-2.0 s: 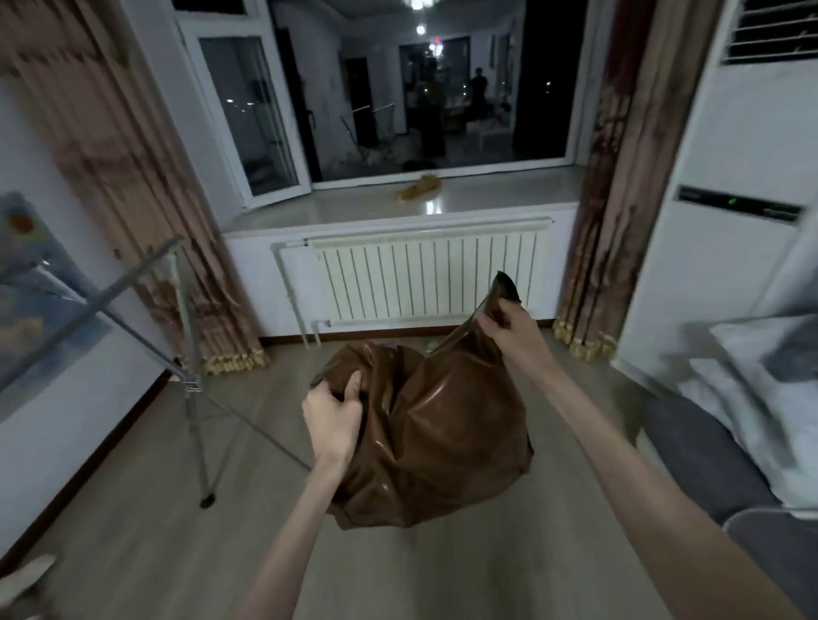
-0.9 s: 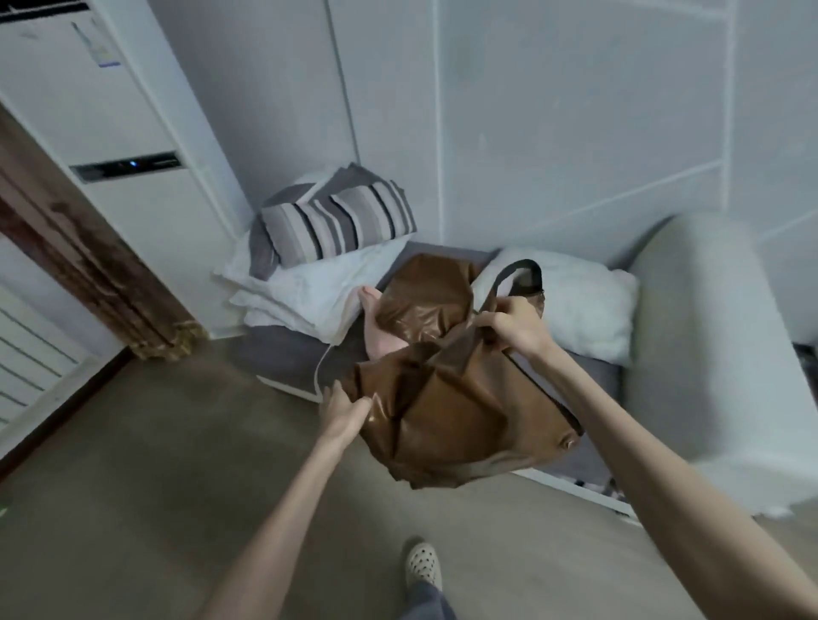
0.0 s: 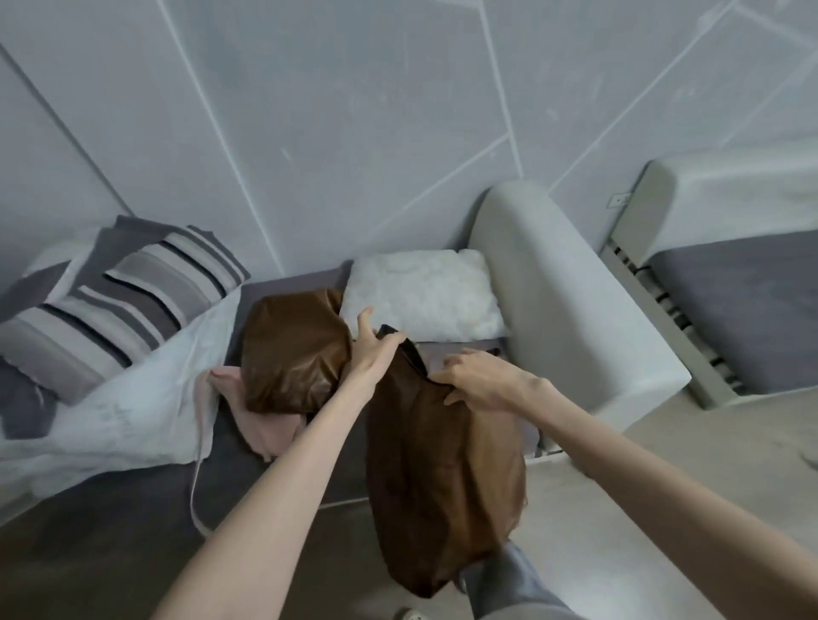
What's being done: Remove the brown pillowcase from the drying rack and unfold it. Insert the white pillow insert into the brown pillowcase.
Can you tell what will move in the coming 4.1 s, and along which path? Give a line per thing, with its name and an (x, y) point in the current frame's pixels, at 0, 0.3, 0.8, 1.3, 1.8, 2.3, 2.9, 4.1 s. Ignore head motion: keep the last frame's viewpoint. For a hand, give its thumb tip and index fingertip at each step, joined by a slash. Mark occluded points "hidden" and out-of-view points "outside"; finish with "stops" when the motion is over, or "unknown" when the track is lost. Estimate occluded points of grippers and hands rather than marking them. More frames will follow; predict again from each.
brown leather pillowcase: (442, 467) (439, 405) (427, 294) (414, 293) (411, 325) (411, 343) (397, 356) (392, 366)
white pillow insert: (424, 294) (424, 294) (424, 294) (424, 294) (424, 294) (424, 294) (424, 294) (389, 264)
left hand: (406, 329)/(375, 307) (368, 328)/(377, 311) (348, 279)/(370, 278) (337, 276)/(343, 268) (339, 300)/(344, 294) (360, 314)/(358, 310) (358, 334)/(355, 323) (346, 346)/(341, 333)
right hand: (444, 396)/(431, 378) (451, 330)/(444, 318) (467, 281)/(449, 268) (464, 272)/(451, 265) (451, 296)/(466, 290) (448, 321)/(446, 318) (401, 319)/(404, 323) (378, 297)/(376, 292)

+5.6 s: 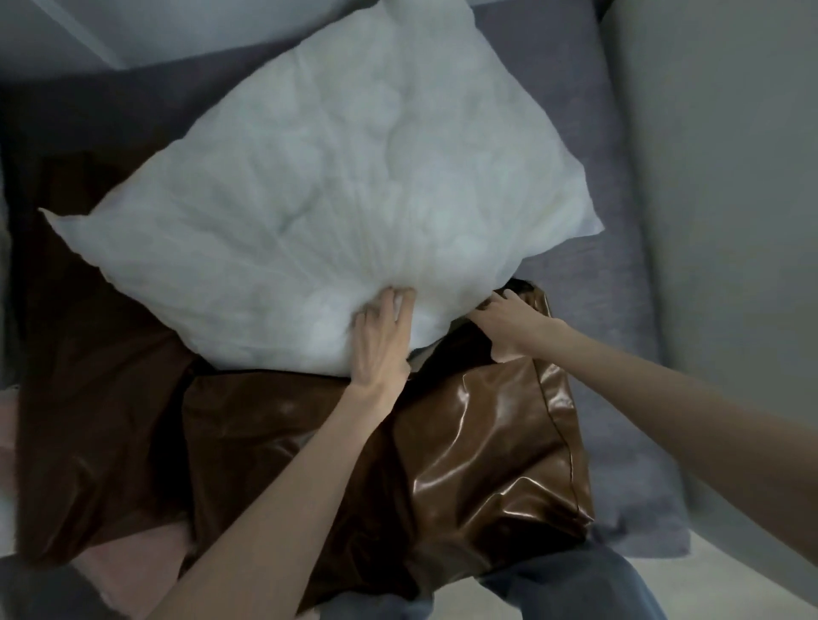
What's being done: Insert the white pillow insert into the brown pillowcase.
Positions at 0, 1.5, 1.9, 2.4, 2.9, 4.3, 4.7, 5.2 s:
brown leather pillowcase: (409, 479) (435, 471) (432, 473) (450, 451) (385, 465) (339, 427) (350, 421) (367, 431)
white pillow insert: (358, 205) (359, 210) (361, 223) (346, 241) (319, 236) (330, 226) (335, 233) (361, 238)
left hand: (392, 363)/(402, 299) (507, 289)/(525, 275) (496, 321)/(486, 324) (499, 326)/(489, 326) (326, 391)/(318, 371) (196, 356)/(185, 347) (206, 363)/(195, 367) (213, 358)/(200, 370)
right hand: (492, 345)/(461, 311) (552, 335)/(542, 334) (552, 335)/(534, 334) (541, 291)/(534, 297) (379, 260)/(361, 229) (178, 263)/(162, 207) (188, 278)/(193, 233) (219, 290)/(211, 261)

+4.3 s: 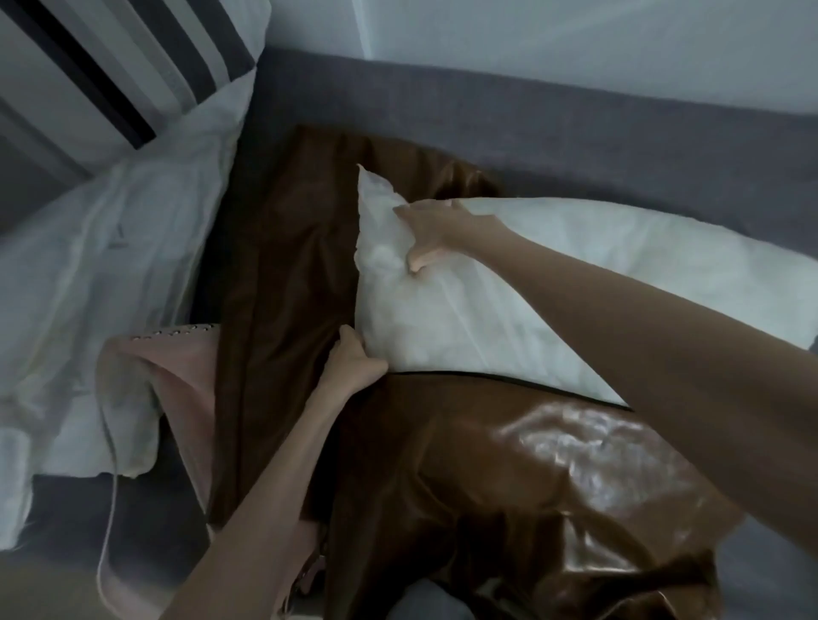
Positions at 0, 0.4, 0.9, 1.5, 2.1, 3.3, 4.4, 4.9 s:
brown leather pillowcase: (511, 492) (515, 487) (520, 500) outside (540, 555) outside outside outside
white pillow insert: (562, 288) (558, 294) (582, 307) (749, 468) outside outside outside outside
left hand: (380, 363)/(365, 347) (375, 367)/(364, 368) (377, 363)/(367, 372) (409, 402)/(416, 428) (505, 594)/(492, 561) (697, 566)/(664, 542) outside outside
right hand: (404, 271)/(397, 209) (399, 286)/(405, 240) (422, 307)/(413, 272) (477, 508)/(464, 446) outside outside outside outside

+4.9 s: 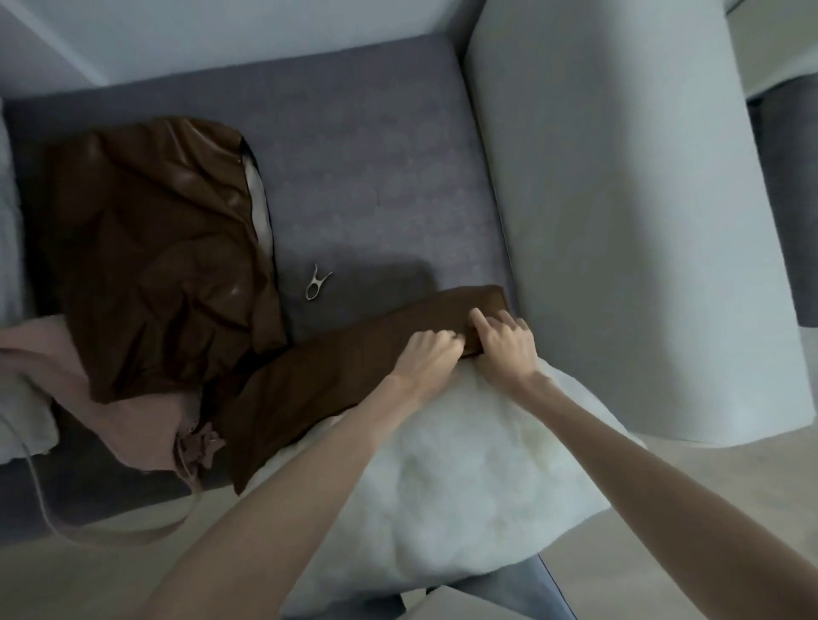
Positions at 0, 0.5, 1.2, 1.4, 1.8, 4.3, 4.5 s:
brown leather pillowcase: (351, 371) (395, 346) (416, 339) (415, 346) (420, 349) hidden (368, 286)
white pillow insert: (447, 479) (432, 498) (446, 481) (447, 475) (448, 494) hidden (440, 411)
left hand: (452, 356)/(459, 337) (375, 404)/(415, 366) (347, 416)/(377, 365) (290, 433)/(282, 397) (286, 442)/(283, 417) unknown
right hand: (487, 347)/(476, 319) (523, 389)/(512, 358) (556, 387)/(549, 362) (547, 383)/(566, 367) (581, 396)/(568, 372) unknown

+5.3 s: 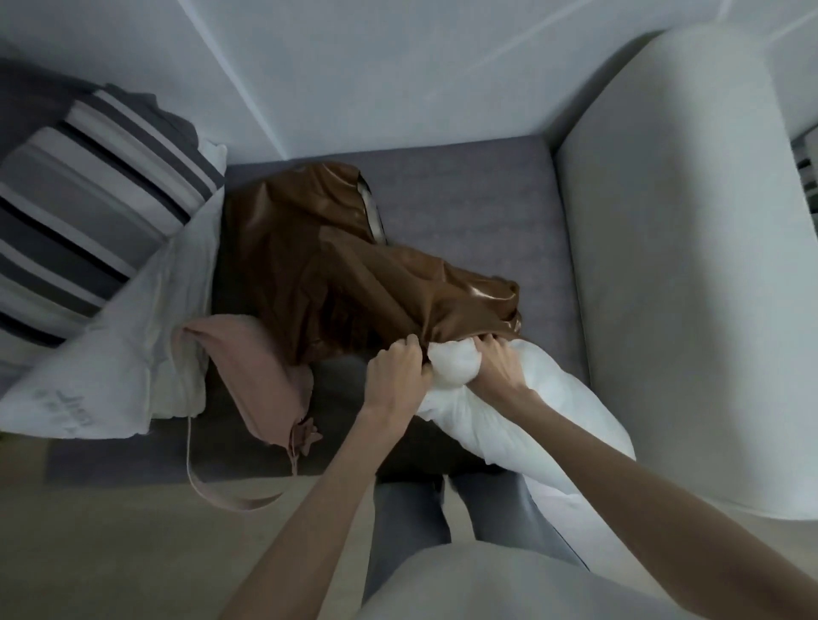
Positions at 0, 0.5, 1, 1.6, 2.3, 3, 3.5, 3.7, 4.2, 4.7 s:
brown leather pillowcase: (422, 294) (376, 199) (515, 181) (463, 301) (465, 287) (452, 299) (405, 277) (372, 279) (411, 237) (421, 242)
white pillow insert: (530, 415) (426, 375) (486, 363) (470, 414) (481, 395) (468, 400) (471, 337) (454, 303) (475, 224) (460, 289)
left hand: (427, 357)/(417, 352) (342, 286)/(332, 257) (413, 286)/(427, 257) (478, 368)/(489, 349) (489, 348)/(504, 343) (384, 403)/(377, 388) (387, 375)/(383, 368) (401, 366)/(397, 366) (444, 338)/(457, 327) (404, 314)/(396, 287)
right hand: (455, 359)/(464, 334) (448, 314)/(446, 307) (608, 282)/(612, 277) (512, 378)/(529, 391) (527, 329)/(521, 320) (413, 423)/(425, 429) (418, 357)/(409, 352) (422, 336)/(420, 339) (458, 277)/(463, 261) (419, 385)/(426, 382)

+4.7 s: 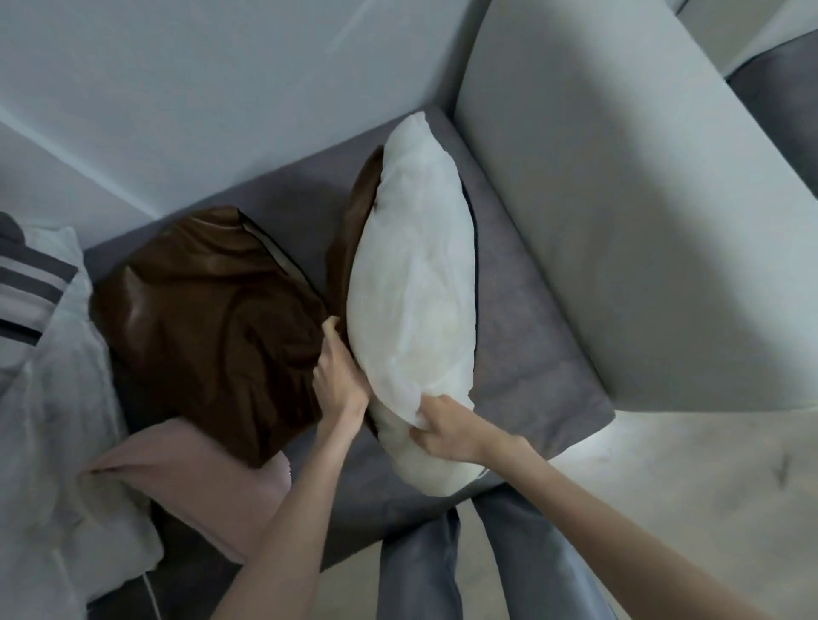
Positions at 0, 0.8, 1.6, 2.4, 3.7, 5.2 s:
brown leather pillowcase: (348, 256) (334, 223) (304, 222) (366, 295) (370, 345) (378, 327)
white pillow insert: (415, 294) (390, 324) (412, 237) (434, 322) (435, 321) (437, 384)
left hand: (361, 349)/(338, 322) (314, 323)/(320, 334) (278, 221)/(287, 259) (398, 446)/(382, 445) (390, 476)/(395, 497) (382, 377)/(358, 356)
right hand: (412, 430)/(419, 422) (467, 325)/(468, 332) (511, 204)/(520, 222) (497, 422)/(503, 436) (443, 430)/(435, 416) (474, 325)/(496, 312)

